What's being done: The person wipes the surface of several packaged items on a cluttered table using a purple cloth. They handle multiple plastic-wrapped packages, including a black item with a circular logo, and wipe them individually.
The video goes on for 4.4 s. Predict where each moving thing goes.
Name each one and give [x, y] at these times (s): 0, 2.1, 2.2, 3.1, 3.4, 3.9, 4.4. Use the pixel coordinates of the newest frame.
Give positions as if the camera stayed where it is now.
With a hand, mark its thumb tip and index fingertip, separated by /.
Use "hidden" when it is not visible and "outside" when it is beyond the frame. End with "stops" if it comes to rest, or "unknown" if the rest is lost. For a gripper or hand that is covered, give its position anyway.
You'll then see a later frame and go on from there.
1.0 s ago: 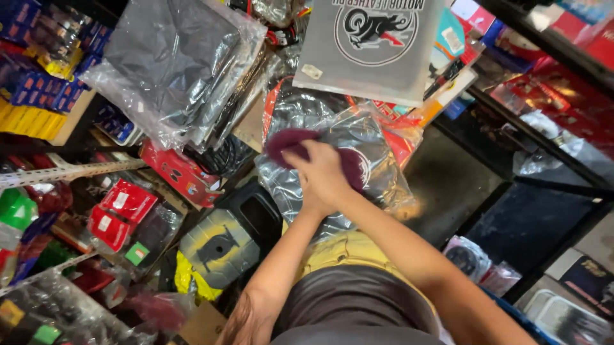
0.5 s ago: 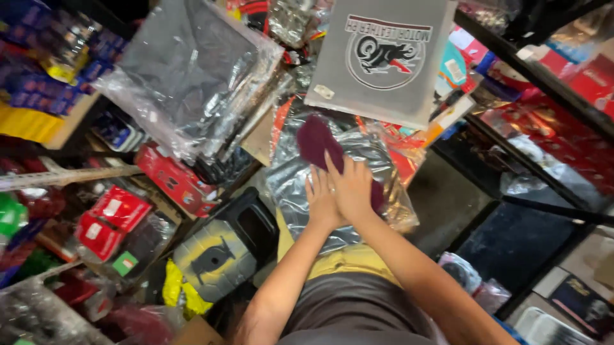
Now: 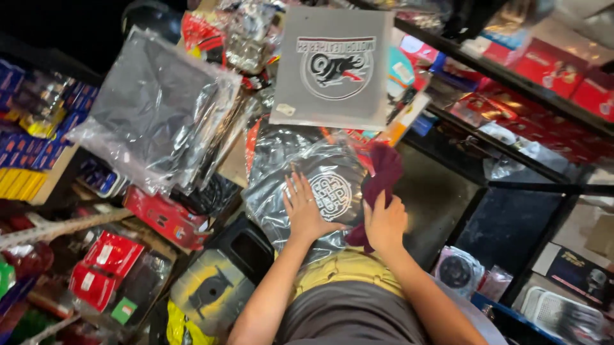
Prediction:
purple cloth: [380, 187] [450, 193] [359, 235] [466, 240] [322, 253] [413, 214] [361, 210]
plastic-wrapped black item with white circular logo: [315, 198] [296, 246] [260, 287] [305, 293] [281, 311] [297, 267] [186, 283]
left hand: [344, 232]/[302, 177] [356, 240]/[364, 234] [357, 267]/[356, 257] [297, 295]/[299, 293] [307, 277]/[310, 284] [279, 261]/[280, 263] [253, 238]/[253, 240]
right hand: [363, 205]/[380, 191] [493, 197]/[525, 172] [380, 259]/[375, 176] [457, 233]/[478, 189] [322, 278]/[335, 221] [394, 242]/[423, 202] [364, 227]/[361, 200]

